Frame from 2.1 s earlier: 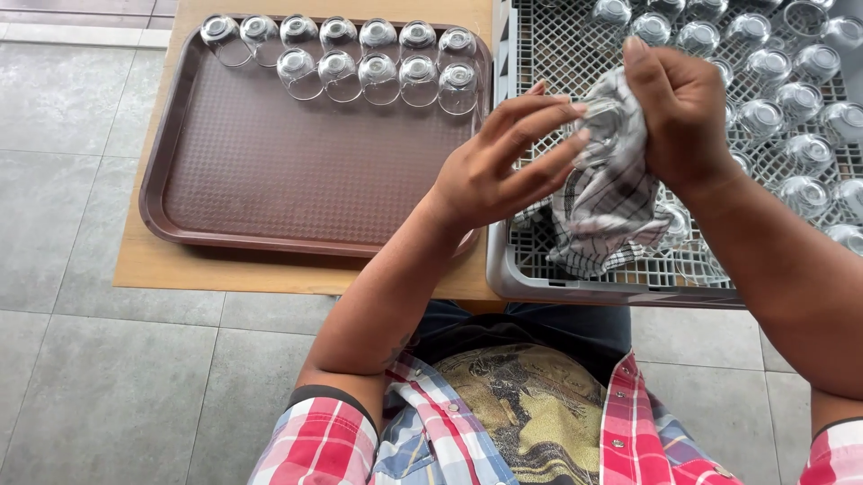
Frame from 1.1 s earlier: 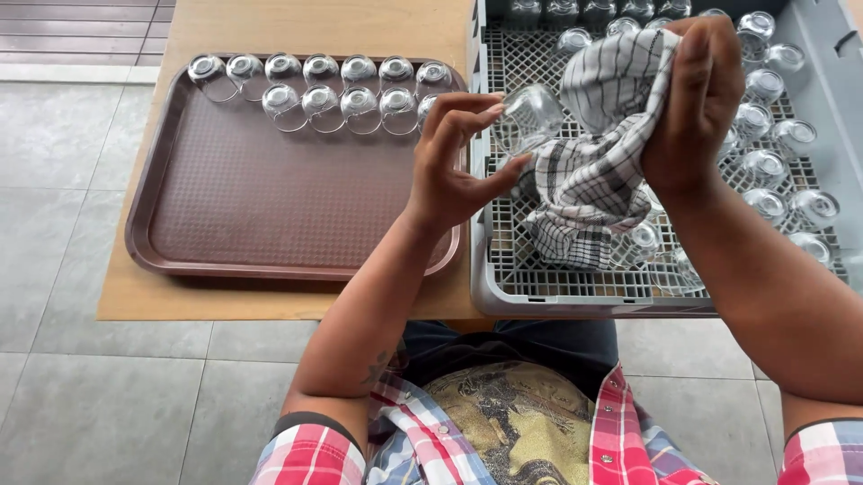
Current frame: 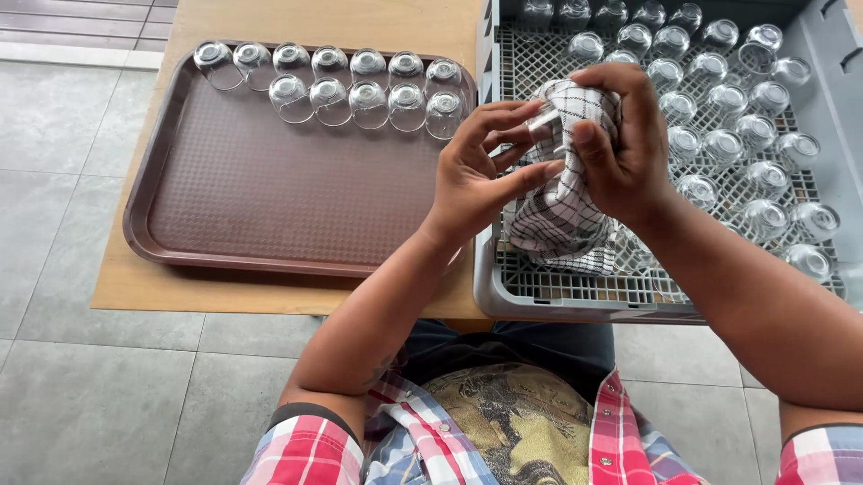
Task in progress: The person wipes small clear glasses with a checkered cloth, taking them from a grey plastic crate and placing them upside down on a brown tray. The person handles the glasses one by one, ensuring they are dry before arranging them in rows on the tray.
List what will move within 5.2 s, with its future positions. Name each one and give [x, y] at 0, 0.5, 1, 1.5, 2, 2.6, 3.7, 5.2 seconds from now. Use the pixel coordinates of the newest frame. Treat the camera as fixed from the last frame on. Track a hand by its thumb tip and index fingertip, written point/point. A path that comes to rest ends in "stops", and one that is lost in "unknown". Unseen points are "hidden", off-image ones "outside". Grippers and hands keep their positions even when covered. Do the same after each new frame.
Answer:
checkered cloth: [566, 182] [579, 188] [584, 196] [583, 178] [583, 192] [563, 192] [553, 196] [564, 208]
small clear glass: [550, 131] [522, 97] [525, 125] [532, 136] [524, 134] [517, 144] [520, 151] [548, 146]
left hand: [552, 173]/[534, 113] [513, 140]/[487, 110] [538, 164]/[513, 84] [548, 167]/[528, 109] [547, 165]/[520, 102] [545, 164]/[518, 99] [529, 169]/[506, 103] [536, 155]/[559, 141]
right hand: [586, 125]/[585, 82] [553, 151]/[564, 88] [551, 138]/[550, 99] [600, 135]/[598, 100] [571, 150]/[571, 121] [546, 148]/[543, 107] [540, 155]/[529, 97] [546, 135]/[548, 144]

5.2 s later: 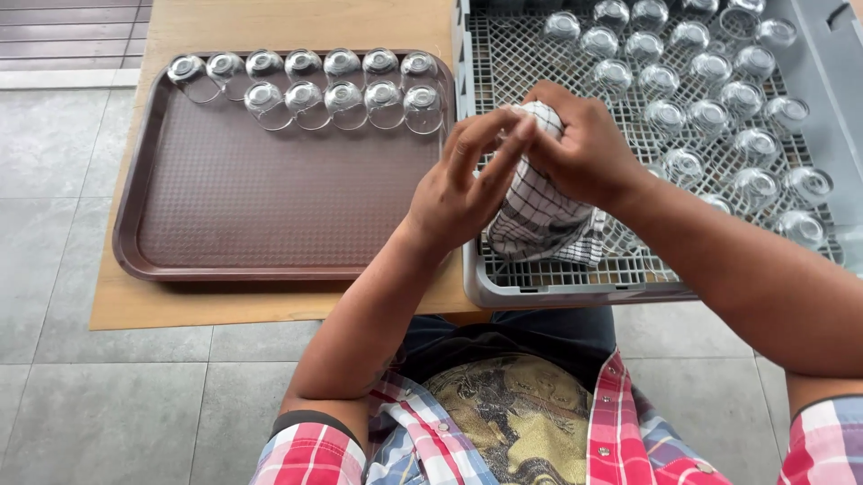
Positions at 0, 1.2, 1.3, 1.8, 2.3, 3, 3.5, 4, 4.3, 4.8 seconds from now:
checkered cloth: [542, 195] [539, 173] [536, 176] [526, 199] [551, 141] [534, 198] [604, 73] [606, 92] [574, 104] [570, 80]
small clear glass: [519, 135] [475, 105] [481, 108] [498, 107] [449, 74] [468, 84] [504, 104] [500, 119] [499, 113] [513, 133]
left hand: [510, 144]/[525, 129] [462, 123]/[447, 102] [470, 124]/[458, 111] [484, 131]/[465, 97] [414, 91]/[396, 42] [431, 96]/[435, 60] [471, 113]/[475, 76] [487, 125]/[488, 89] [491, 124]/[492, 90] [524, 160]/[506, 109]
right hand: [515, 123]/[523, 131] [527, 124]/[565, 104] [514, 130]/[542, 110] [503, 181]/[490, 113] [638, 62]/[598, 35] [532, 189]/[512, 95] [688, 40]/outside [597, 89]/[595, 97] [592, 73]/[576, 66] [533, 115]/[536, 106]

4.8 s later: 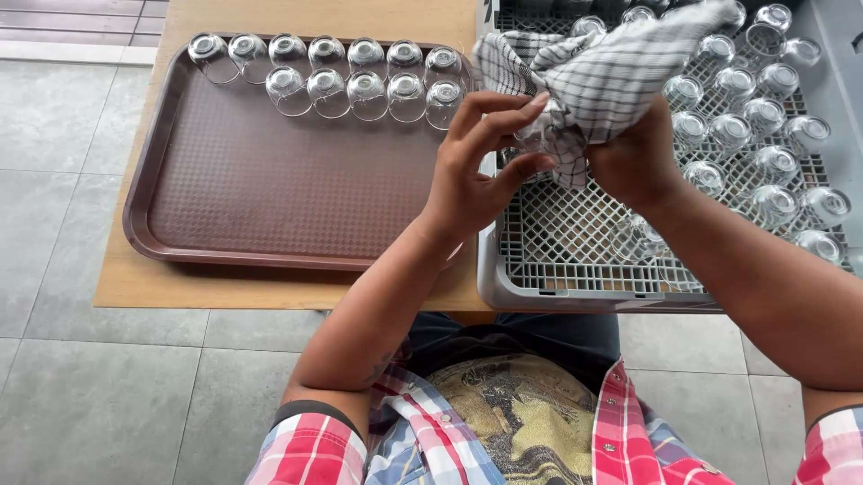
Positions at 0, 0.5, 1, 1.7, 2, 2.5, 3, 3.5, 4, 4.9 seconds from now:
checkered cloth: [600, 84] [575, 197] [574, 177] [577, 202] [576, 204] [581, 208] [579, 206] [578, 200] [574, 192] [571, 188]
small clear glass: [539, 132] [562, 132] [559, 133] [571, 134] [569, 138] [567, 131] stops
left hand: [550, 160]/[538, 107] [546, 164]/[558, 131] [548, 179]/[547, 116] [555, 169]/[570, 146] [557, 174]/[573, 154] [556, 170]/[568, 126] [545, 165]/[563, 122] [557, 185]/[563, 113] [554, 174]/[555, 112] [557, 168]/[554, 116]
right hand: [559, 116]/[563, 107] [554, 148]/[542, 153] [563, 133]/[555, 127] [552, 154]/[547, 145] [552, 157]/[537, 131] [547, 141]/[544, 149] [544, 138]/[546, 152] [551, 129]/[543, 136] [563, 135]/[547, 129] [570, 134]/[551, 119]

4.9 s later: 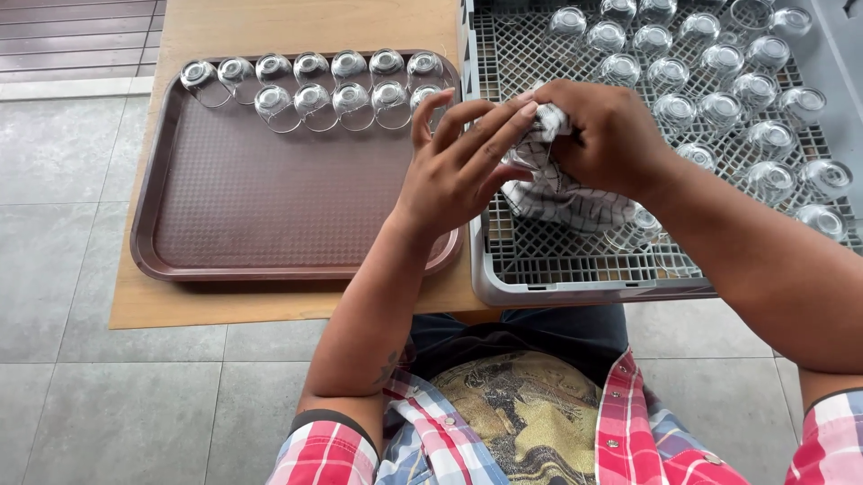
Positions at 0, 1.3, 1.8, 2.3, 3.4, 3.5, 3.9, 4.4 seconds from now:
checkered cloth: [556, 182] [566, 174] [644, 184] [720, 193] [598, 211] [602, 206] [601, 211] [550, 190]
small clear glass: [537, 128] [213, 134] [241, 115] stops
small clear glass: hidden hidden [722, 210] [722, 210] [722, 210] [722, 210] [750, 181] [592, 15]
left hand: [537, 164]/[527, 112] [236, 144]/[209, 109] [260, 138]/[207, 105] [468, 307]/[467, 277] [541, 316]/[549, 258] [551, 321]/[550, 265] [540, 309]/[542, 247] [509, 126]/[506, 105]
right hand: [550, 128]/[530, 115] [563, 133]/[571, 125] unknown

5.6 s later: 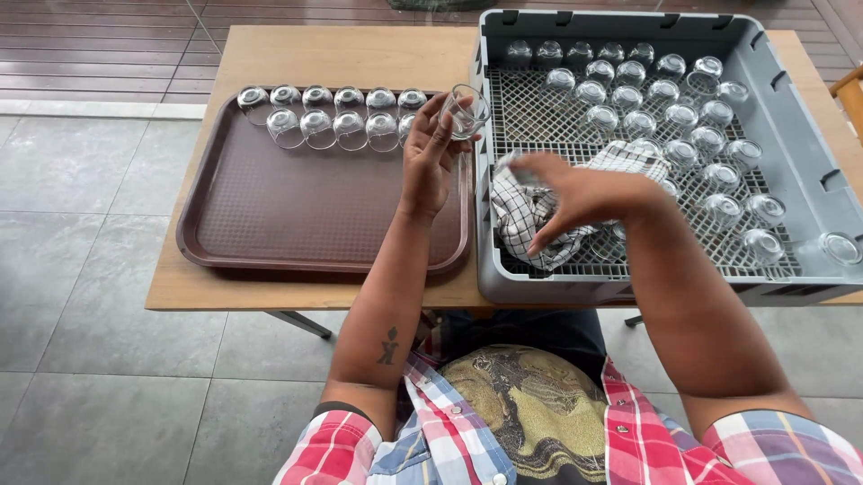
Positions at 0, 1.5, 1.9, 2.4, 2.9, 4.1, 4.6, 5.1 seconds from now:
checkered cloth: [546, 209] [517, 146] [514, 148] stops
small clear glass: [464, 112] [491, 139] stops
left hand: [446, 118]/[448, 95] [482, 143]/[486, 124] [481, 143]/[489, 128] [483, 139]/[492, 125] stops
right hand: [528, 254]/[518, 166] [522, 164]/[520, 105] [517, 165]/[513, 116] stops

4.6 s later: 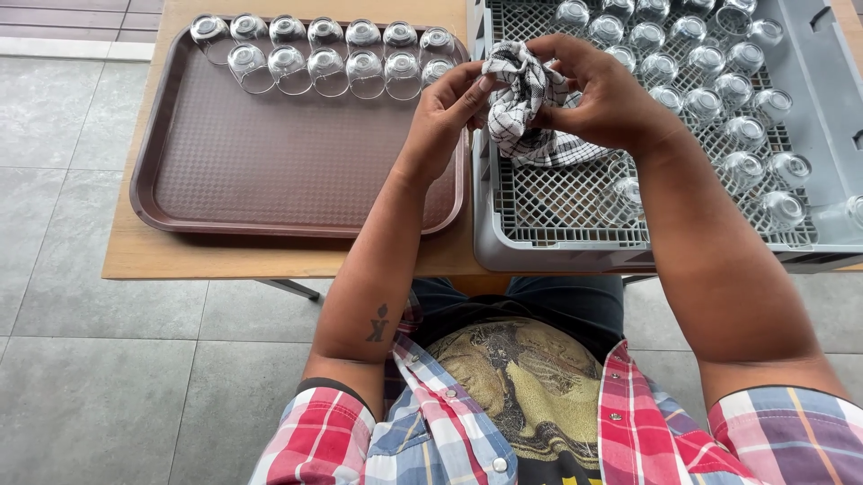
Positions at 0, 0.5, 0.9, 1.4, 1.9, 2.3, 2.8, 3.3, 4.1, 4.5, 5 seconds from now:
checkered cloth: [526, 105] [527, 105] [526, 105] [532, 102] [534, 105] [531, 99] [532, 96] [531, 122] [526, 123] [534, 132] [536, 130]
small clear glass: [492, 88] [492, 88] [494, 86] [502, 91] [507, 87] [506, 80] [487, 69] [487, 73] [481, 59] [489, 69] [499, 74]
left hand: [488, 82]/[500, 68] [491, 82]/[502, 68] [490, 81]/[504, 69] [494, 92]/[505, 70] [519, 112]/[502, 52] [510, 97]/[496, 45] [483, 78]/[475, 35] [485, 85]/[485, 46] [474, 71]/[470, 38] [488, 80]/[489, 48] [512, 102]/[494, 45]
right hand: [530, 122]/[524, 55] [530, 122]/[525, 53] [527, 124]/[523, 56] [528, 107]/[526, 62] [526, 73]/[543, 89] [525, 68]/[530, 47] [544, 60]/[554, 11] [542, 91]/[518, 85] [534, 79]/[524, 59] [515, 122]/[511, 50] [545, 74]/[538, 72]

